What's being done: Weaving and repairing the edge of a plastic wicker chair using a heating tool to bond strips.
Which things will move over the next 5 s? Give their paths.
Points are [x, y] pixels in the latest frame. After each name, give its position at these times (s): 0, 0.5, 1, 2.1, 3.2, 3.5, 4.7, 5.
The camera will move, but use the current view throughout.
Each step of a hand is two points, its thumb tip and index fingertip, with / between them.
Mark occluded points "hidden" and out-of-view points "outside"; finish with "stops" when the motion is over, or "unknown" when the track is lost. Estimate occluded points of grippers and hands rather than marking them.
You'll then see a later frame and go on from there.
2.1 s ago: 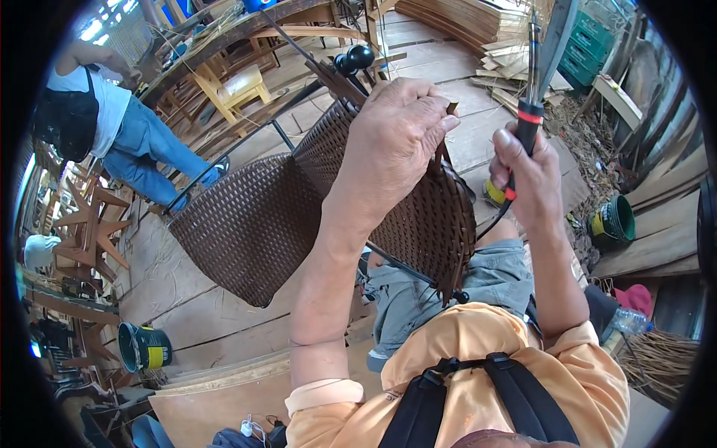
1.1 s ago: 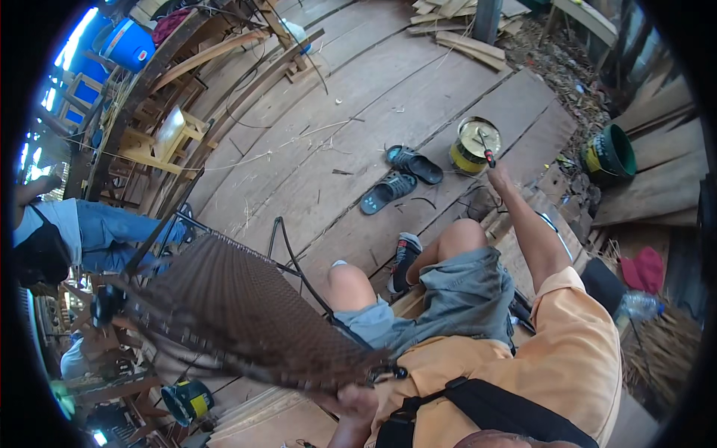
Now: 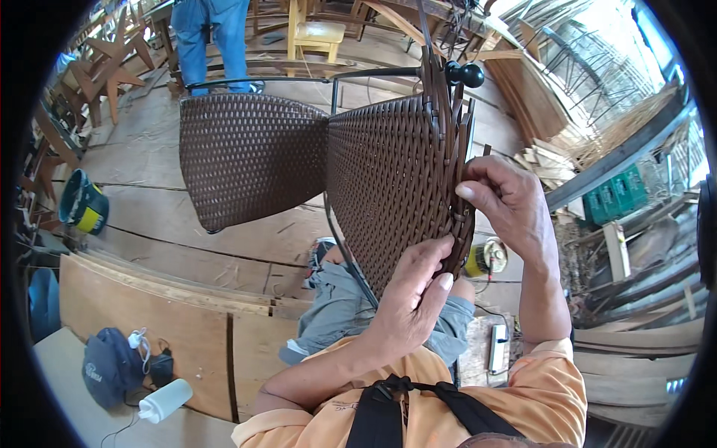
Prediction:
brown woven wicker chair: [353, 168] [340, 171] [333, 175] [346, 166] [349, 166] [342, 170] [338, 158] [346, 145]
left hand: [447, 280]/[448, 242] [443, 259]/[451, 229] [433, 238]/[458, 229] [458, 248]/[448, 250] [450, 288]/[451, 280] [456, 276]/[449, 245] [480, 202]/[485, 182] [467, 204]/[471, 190]
right hand: [459, 188]/[468, 177] [466, 173]/[480, 186] [477, 158]/[480, 168] [464, 182]/[471, 186] [450, 278]/[461, 274] [472, 215]/[483, 205] [480, 225]/[499, 206] [448, 232]/[476, 216]

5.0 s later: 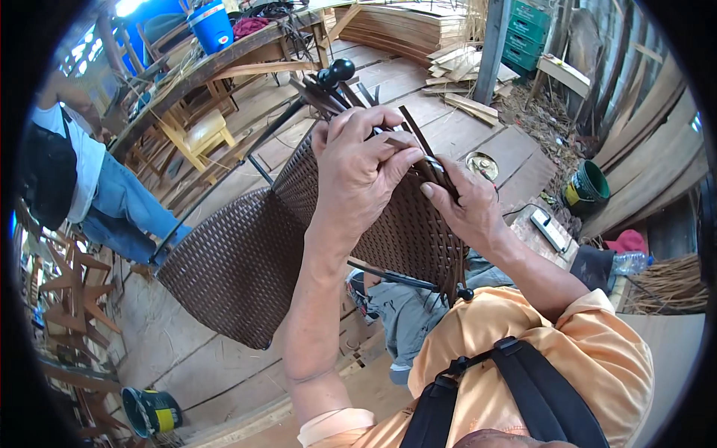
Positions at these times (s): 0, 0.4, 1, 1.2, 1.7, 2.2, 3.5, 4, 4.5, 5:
brown woven wicker chair: [298, 199] [302, 189] [312, 192] [298, 206] [299, 215] [301, 219] [304, 223] [299, 228] stops
left hand: [419, 157]/[412, 146] [422, 144]/[413, 137] [413, 139]/[398, 135] [416, 135]/[391, 137] [423, 121]/[402, 123] [423, 119]/[404, 116] [428, 120]/[401, 120] [431, 127]/[406, 125] [432, 138]/[404, 129] [426, 146]/[402, 138]
right hand: [426, 189]/[435, 158] [428, 184]/[429, 161] [425, 186]/[428, 170] [427, 185]/[427, 171] [476, 238]/[481, 221] [480, 252]/[484, 245] [472, 262]/[473, 255] [462, 265]/[473, 266] [465, 274]/[477, 277] [463, 269]/[478, 273]

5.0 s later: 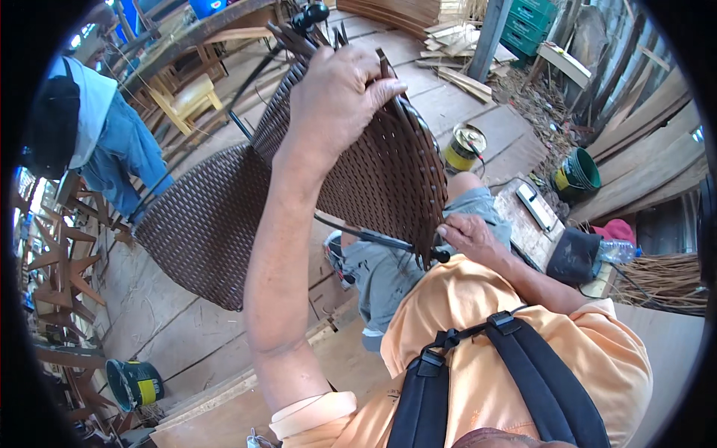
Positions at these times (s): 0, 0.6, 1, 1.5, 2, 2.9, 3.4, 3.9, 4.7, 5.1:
brown woven wicker chair: [267, 168] [275, 145] [275, 146] [263, 172] [278, 186] [266, 192] [269, 191] [272, 194] [268, 191] [280, 201]
left hand: [401, 89]/[377, 83] [395, 83]/[378, 78] [393, 80]/[374, 73] [352, 135]/[323, 122] [447, 199]/[416, 177] [381, 119]/[359, 91] [387, 119]/[346, 84] [444, 189]/[411, 165] [493, 219]/[478, 187] [508, 226]/[504, 219]
right hand: [440, 229]/[456, 235] [450, 224]/[455, 224] [397, 107]/[399, 102] [387, 95]/[392, 90] [375, 84]/[377, 80] [382, 87]/[381, 85] [374, 89]/[379, 87] [370, 82]/[369, 81] [378, 91]/[382, 87] [374, 78]/[375, 73]

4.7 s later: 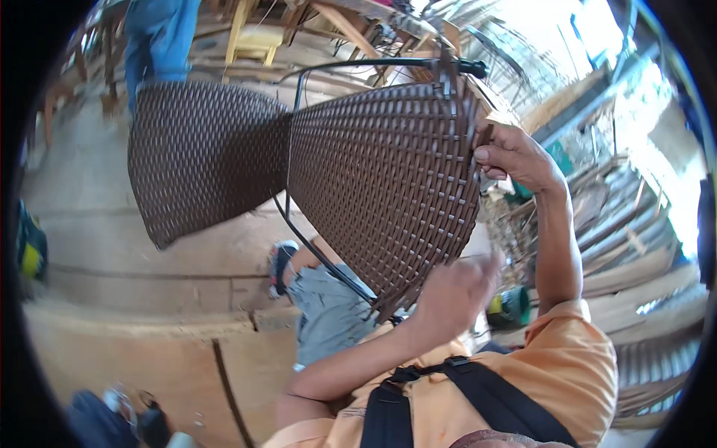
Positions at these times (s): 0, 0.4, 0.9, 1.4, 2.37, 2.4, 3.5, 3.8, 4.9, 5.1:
brown woven wicker chair: [323, 157] [308, 175] [311, 166] [344, 154] [382, 141] [380, 143] [415, 133] [429, 114] [422, 147] [391, 160]
left hand: [486, 290]/[494, 259] [479, 306]/[476, 299] [490, 320]/[487, 312] [480, 355]/[488, 344] [464, 205]/[460, 196] [459, 207]/[457, 203] [468, 193]/[465, 180] [464, 163]/[463, 152] [436, 145]/[430, 113] [394, 264]/[383, 258]
right hand: [476, 154]/[474, 152] [478, 143]/[474, 140] [474, 143]/[470, 138] [463, 156]/[461, 149] [483, 184]/[477, 175] [483, 181]/[477, 172] [473, 176]/[465, 177] [452, 193]/[444, 197] [455, 182]/[474, 153] [457, 173]/[466, 154]

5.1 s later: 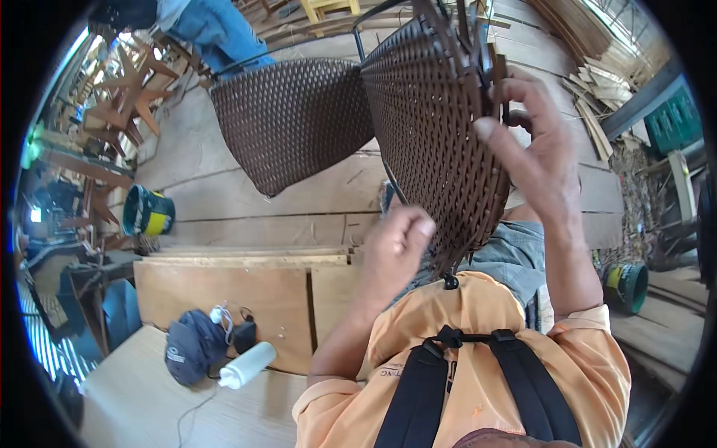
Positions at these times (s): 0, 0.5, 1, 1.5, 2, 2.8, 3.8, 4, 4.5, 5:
brown woven wicker chair: [390, 118] [379, 127] [376, 124] [381, 123] [401, 106] [399, 100] [390, 92] [401, 84] [427, 71] [419, 71]
left hand: [430, 224]/[423, 215] [469, 267]/[457, 258] [462, 257]/[455, 270] [463, 269]/[449, 276] [455, 270]/[443, 279] [456, 266]/[445, 277] [458, 186]/[445, 193] [478, 151]/[458, 165] [447, 126]/[430, 117] [448, 152]/[465, 116]
right hand: [488, 120]/[501, 93] [502, 124]/[498, 104] [508, 97]/[510, 94] [490, 136]/[495, 120] [483, 112]/[482, 104] [483, 115]/[484, 108] [489, 115]/[494, 106] [486, 117]/[488, 107] [475, 110]/[471, 106] [471, 104]/[472, 103]

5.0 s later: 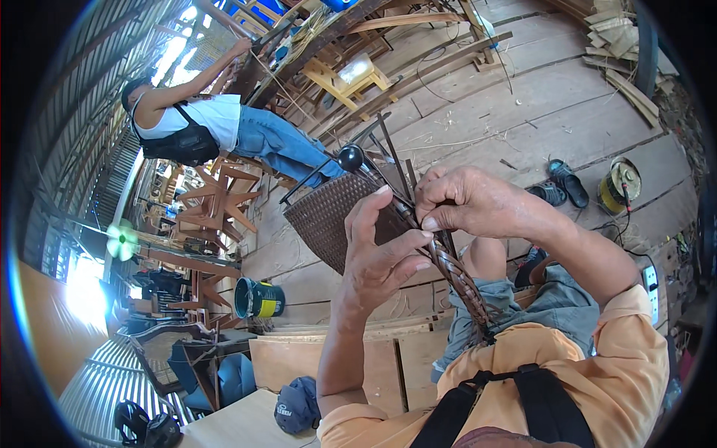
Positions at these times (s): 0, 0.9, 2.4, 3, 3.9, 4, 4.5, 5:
brown woven wicker chair: [381, 218] [373, 218] [381, 215] [459, 197] [411, 194] [407, 195] [405, 194] [404, 203]
red and black soldering iron: [625, 193] [625, 193] [625, 193] [625, 193] [614, 169] [612, 167] [604, 153] [567, 168]
left hand: [427, 264]/[426, 237] [440, 240]/[445, 225] [433, 261]/[424, 219] [415, 259]/[421, 213] [420, 267]/[405, 233] [420, 264]/[408, 229] [419, 255]/[415, 217] [414, 259]/[405, 250]
right hand: [426, 227]/[430, 223] [477, 254]/[484, 214] [465, 276]/[484, 236] [630, 248]/[631, 247] [627, 205]/[629, 205] [626, 204]/[629, 201] [602, 171]/[600, 167] [565, 187]/[564, 185]

